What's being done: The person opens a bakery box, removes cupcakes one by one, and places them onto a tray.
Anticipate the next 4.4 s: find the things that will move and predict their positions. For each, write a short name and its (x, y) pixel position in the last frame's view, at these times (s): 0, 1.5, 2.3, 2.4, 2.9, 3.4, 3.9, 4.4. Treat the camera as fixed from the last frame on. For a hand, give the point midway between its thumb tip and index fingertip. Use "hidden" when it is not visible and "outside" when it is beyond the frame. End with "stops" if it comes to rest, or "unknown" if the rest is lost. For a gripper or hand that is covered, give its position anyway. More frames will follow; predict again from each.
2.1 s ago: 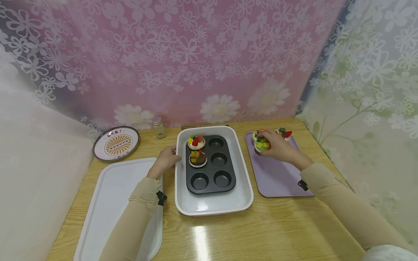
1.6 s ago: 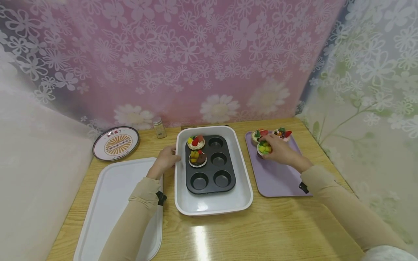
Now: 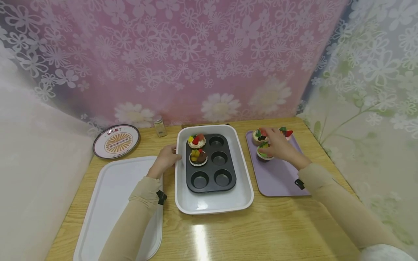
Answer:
right hand: (262, 139) (198, 153) (196, 158) stops

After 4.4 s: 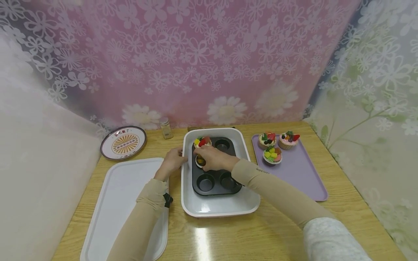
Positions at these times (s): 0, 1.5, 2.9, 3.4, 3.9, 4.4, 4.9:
chocolate-topped cupcake: (202, 160) (221, 142) (276, 141) (294, 143) (298, 151) (296, 154) (296, 154)
right hand: (202, 162) (219, 142) (273, 140) (291, 142) (295, 148) (294, 151) (294, 152)

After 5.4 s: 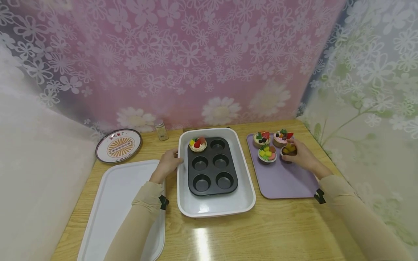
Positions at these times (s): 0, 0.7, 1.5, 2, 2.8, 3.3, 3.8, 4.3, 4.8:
right hand: (288, 148) (266, 121) (223, 125) (204, 134) (198, 142) stops

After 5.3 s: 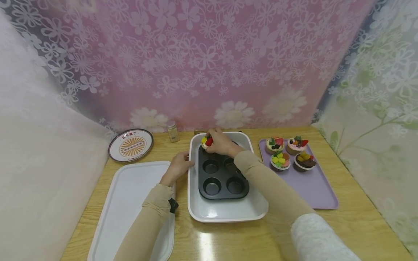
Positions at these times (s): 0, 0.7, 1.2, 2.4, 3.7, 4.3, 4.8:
white cream cupcake with red and yellow fruit: (209, 144) (217, 140) (227, 141) (266, 154) (287, 180) stops
right hand: (211, 142) (218, 139) (228, 140) (266, 152) (286, 180) stops

